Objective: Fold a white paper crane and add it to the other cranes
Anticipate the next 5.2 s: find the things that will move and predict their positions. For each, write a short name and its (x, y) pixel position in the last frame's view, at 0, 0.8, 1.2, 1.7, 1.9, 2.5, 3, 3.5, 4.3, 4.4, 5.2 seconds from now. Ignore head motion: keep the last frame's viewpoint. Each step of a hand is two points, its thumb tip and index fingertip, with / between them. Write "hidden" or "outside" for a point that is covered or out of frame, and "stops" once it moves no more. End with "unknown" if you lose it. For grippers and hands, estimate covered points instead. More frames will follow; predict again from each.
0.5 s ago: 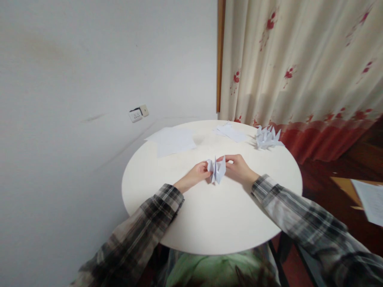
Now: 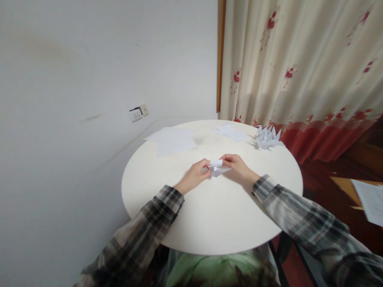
left hand: (211, 170)/(211, 170) (211, 175)/(217, 170) (211, 174)/(219, 168) (213, 169)/(215, 166) (213, 168)/(210, 167) (212, 169)/(210, 167) (211, 167)/(212, 164) (210, 168)/(214, 164) (210, 169)/(215, 165) (210, 169)/(215, 166) (211, 172)/(216, 170)
right hand: (220, 163)/(220, 165) (222, 167)/(225, 165) (222, 167)/(228, 166) (222, 165)/(224, 162) (222, 162)/(222, 162) (221, 164)/(220, 166) (221, 163)/(220, 165) (223, 166)/(223, 166) (222, 161)/(222, 162) (223, 161)/(223, 163) (222, 159)/(228, 163)

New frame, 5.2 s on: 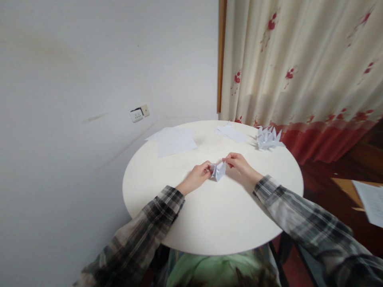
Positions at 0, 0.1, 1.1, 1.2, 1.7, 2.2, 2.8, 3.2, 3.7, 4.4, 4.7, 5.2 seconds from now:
white paper crane: (218, 171) (218, 171) (215, 166) (215, 166) (212, 164) (211, 164) (213, 165) (213, 165) (215, 165) (215, 167) (214, 167) (212, 160)
left hand: (211, 173)/(217, 171) (212, 173)/(219, 170) (211, 170)/(216, 166) (211, 170)/(216, 167) (208, 168)/(209, 167) (209, 165)/(210, 165) (215, 167)/(211, 165) (212, 166)/(208, 163) (213, 165)/(212, 164) (212, 166)/(214, 166) (212, 166)/(213, 166) (208, 162)/(209, 161)
right hand: (222, 160)/(228, 164) (223, 160)/(229, 164) (216, 167)/(214, 164) (218, 166)/(215, 165) (217, 167)/(217, 169) (218, 168)/(219, 159) (218, 165)/(218, 159) (222, 167)/(215, 164) (221, 166)/(219, 163) (225, 171)/(215, 169) (225, 171)/(215, 169) (222, 156)/(222, 165)

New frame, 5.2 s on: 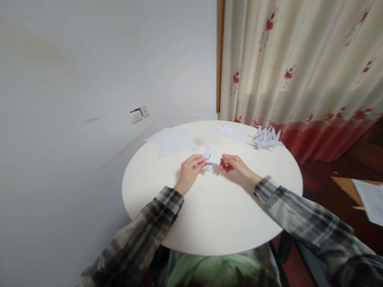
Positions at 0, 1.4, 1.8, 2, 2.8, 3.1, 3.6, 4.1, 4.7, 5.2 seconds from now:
left hand: (208, 162)/(209, 162) (212, 169)/(212, 165) (213, 168)/(213, 166) (213, 168)/(213, 166) (211, 167)/(213, 166) (212, 168)/(213, 166) (212, 168)/(213, 169) (208, 166)/(210, 165) (206, 169)/(208, 167) (209, 171)/(210, 170)
right hand: (222, 156)/(221, 165) (224, 165)/(223, 168) (225, 166)/(223, 169) (225, 165)/(223, 167) (225, 165)/(224, 166) (226, 165)/(223, 168) (225, 167)/(222, 170) (221, 160)/(223, 167) (222, 166)/(223, 169) (225, 168)/(222, 171)

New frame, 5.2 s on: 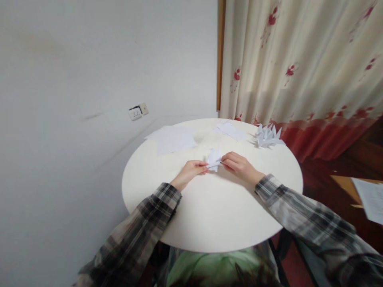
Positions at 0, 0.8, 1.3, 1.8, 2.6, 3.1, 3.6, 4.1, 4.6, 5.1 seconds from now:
white paper crane: (214, 160) (217, 165) (216, 167) (216, 167) (215, 167) (215, 167) (215, 166) (214, 166) (215, 168) (217, 169)
right hand: (224, 165)/(222, 168) (220, 164)/(221, 167) (220, 167)/(219, 168) (221, 169)/(222, 169) (223, 168)/(221, 169) (223, 168)/(222, 168) (221, 169)/(222, 167) (227, 163)/(223, 159) (213, 156)/(205, 153) (222, 160)/(222, 164)

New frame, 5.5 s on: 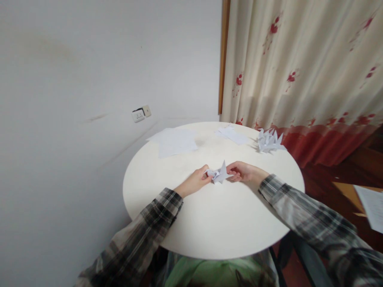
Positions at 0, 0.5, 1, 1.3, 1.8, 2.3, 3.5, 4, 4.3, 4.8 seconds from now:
left hand: (214, 177)/(210, 178) (215, 178)/(212, 179) (218, 178)/(213, 176) (214, 171)/(213, 172) (216, 175)/(212, 168) (212, 172)/(213, 167) (212, 171)/(213, 169) (211, 171)/(209, 172) (212, 171)/(211, 171) (211, 171)/(209, 173)
right hand: (226, 173)/(232, 171) (225, 172)/(231, 174) (224, 169)/(224, 169) (226, 167)/(223, 168) (228, 166)/(225, 167) (224, 165)/(224, 166) (223, 168)/(222, 167) (224, 171)/(225, 170) (222, 165)/(221, 167) (225, 168)/(224, 169)

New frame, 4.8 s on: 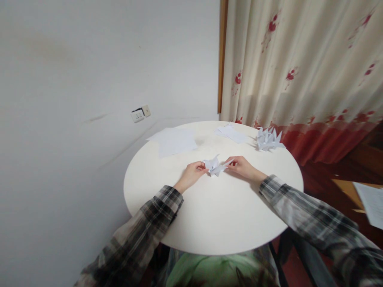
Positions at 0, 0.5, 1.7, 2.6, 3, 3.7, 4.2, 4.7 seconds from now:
white paper crane: (215, 167) (218, 165) (277, 152) (272, 153) stops
white sheet of paper: (172, 140) (172, 140) (172, 140) (165, 140) (168, 140) (170, 137) (203, 169) (207, 169)
left hand: (210, 170)/(208, 171) (215, 167)/(212, 165) (204, 163)/(204, 160) (179, 150)/(177, 146) (181, 149)/(178, 148) (180, 144)/(181, 143) (241, 210)/(246, 193) (185, 150)/(180, 143)
right hand: (224, 166)/(224, 167) (223, 162)/(223, 165) (286, 158)/(283, 152) (241, 166)/(237, 160) (225, 174)/(220, 172) (216, 160)/(214, 159) (227, 161)/(226, 154) (231, 160)/(229, 154)

